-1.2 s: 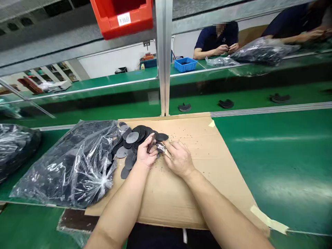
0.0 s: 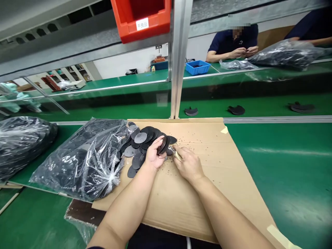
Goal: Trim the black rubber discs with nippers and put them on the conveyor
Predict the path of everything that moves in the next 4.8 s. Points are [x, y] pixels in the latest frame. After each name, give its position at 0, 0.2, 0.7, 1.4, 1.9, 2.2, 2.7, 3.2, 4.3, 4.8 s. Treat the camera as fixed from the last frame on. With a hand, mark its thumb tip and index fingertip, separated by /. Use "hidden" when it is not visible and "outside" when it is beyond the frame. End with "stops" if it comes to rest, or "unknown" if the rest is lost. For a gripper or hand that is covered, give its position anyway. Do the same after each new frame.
metal nippers with pale handles: [175, 152] [181, 149] [182, 149] [185, 148] [185, 147] [185, 147] [182, 147] [174, 150] [174, 152] [180, 148]
stack of black rubber discs: [162, 145] [163, 144] [153, 126] [130, 113] stops
stack of black rubber discs: [191, 111] [191, 111] [191, 111] [191, 111] [190, 109] [170, 98] [158, 139] [154, 142] [154, 142] [158, 144]
left hand: [163, 141]/[163, 137] [162, 141]/[163, 136] [154, 126]/[151, 121] [168, 109]/[169, 107] [185, 113]/[182, 110] [172, 101]/[170, 102] [160, 130]/[158, 130] [161, 141]/[159, 135] [160, 140]/[158, 135] [165, 143]/[160, 135]
right hand: [176, 155]/[172, 146] [177, 150]/[176, 143] [177, 148]/[178, 141] [179, 146]/[181, 140] [182, 147]/[183, 139] [179, 147]/[182, 139] [178, 147]/[178, 138] [173, 153]/[171, 144] [177, 155]/[169, 146] [174, 152]/[173, 144]

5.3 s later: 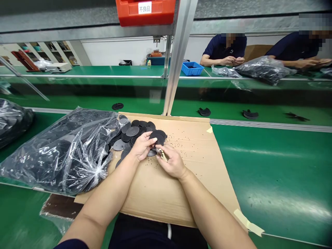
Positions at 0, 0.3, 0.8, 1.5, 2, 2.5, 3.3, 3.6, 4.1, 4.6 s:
metal nippers with pale handles: [162, 154] [161, 153] [160, 150] [158, 151] [165, 149] [156, 149] [176, 144] stops
stack of black rubber discs: [157, 138] [149, 137] [151, 142] [152, 144] [145, 128] [141, 129] [159, 141] [158, 141] [160, 144] [161, 145]
left hand: [158, 139]/[154, 134] [151, 135]/[152, 131] [153, 140]/[158, 136] [153, 141]/[158, 138] [144, 129]/[140, 126] [144, 130]/[142, 130] [163, 143]/[161, 137] [163, 143]/[162, 137] [165, 146]/[165, 140] [166, 147]/[165, 141]
right hand: [158, 156]/[154, 147] [158, 155]/[155, 145] [159, 153]/[157, 146] [162, 155]/[156, 149] [162, 150]/[160, 145] [154, 151]/[153, 146] [167, 143]/[169, 142] [167, 143]/[169, 142] [167, 142]/[167, 140] [166, 142]/[166, 145]

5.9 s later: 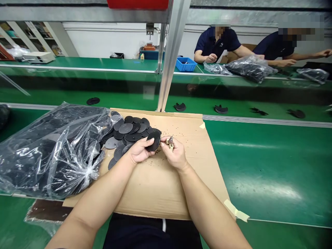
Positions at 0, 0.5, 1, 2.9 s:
stack of black rubber discs: [153, 140] [155, 141] [153, 141] [115, 100]
left hand: [155, 140]/[156, 138] [155, 139]/[159, 138] [155, 142]/[157, 136] [119, 103]/[121, 99]

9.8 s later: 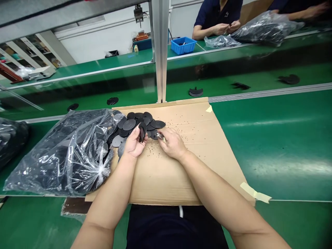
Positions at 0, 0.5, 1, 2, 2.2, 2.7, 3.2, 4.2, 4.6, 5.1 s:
metal nippers with pale handles: [161, 137] [153, 140] [161, 137] [170, 135] [169, 137] [170, 137] [169, 138] [168, 134] [171, 135] [168, 142]
stack of black rubber discs: [142, 132] [138, 131] [135, 130] [152, 135] [155, 137] [156, 137] [156, 138] [156, 138] [149, 134] [154, 138]
right hand: [160, 138]/[156, 131] [156, 142]/[152, 136] [160, 140]/[158, 135] [162, 136]/[163, 135] [161, 134]/[161, 131] [158, 135]/[160, 135] [159, 134]/[160, 133] [158, 131]/[160, 132] [162, 136]/[161, 131] [160, 140]/[155, 138]

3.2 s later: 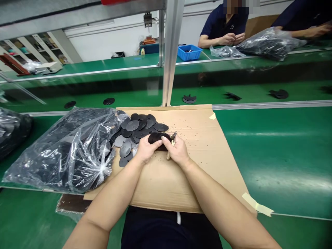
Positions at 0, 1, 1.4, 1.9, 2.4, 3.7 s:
stack of black rubber discs: [159, 140] [159, 140] [152, 137] [156, 140] [155, 136] [157, 137]
left hand: [162, 141]/[160, 136] [164, 141]/[160, 136] [155, 135]/[154, 133] [157, 138]/[158, 136] [157, 137]/[154, 131] [153, 139]/[160, 132]

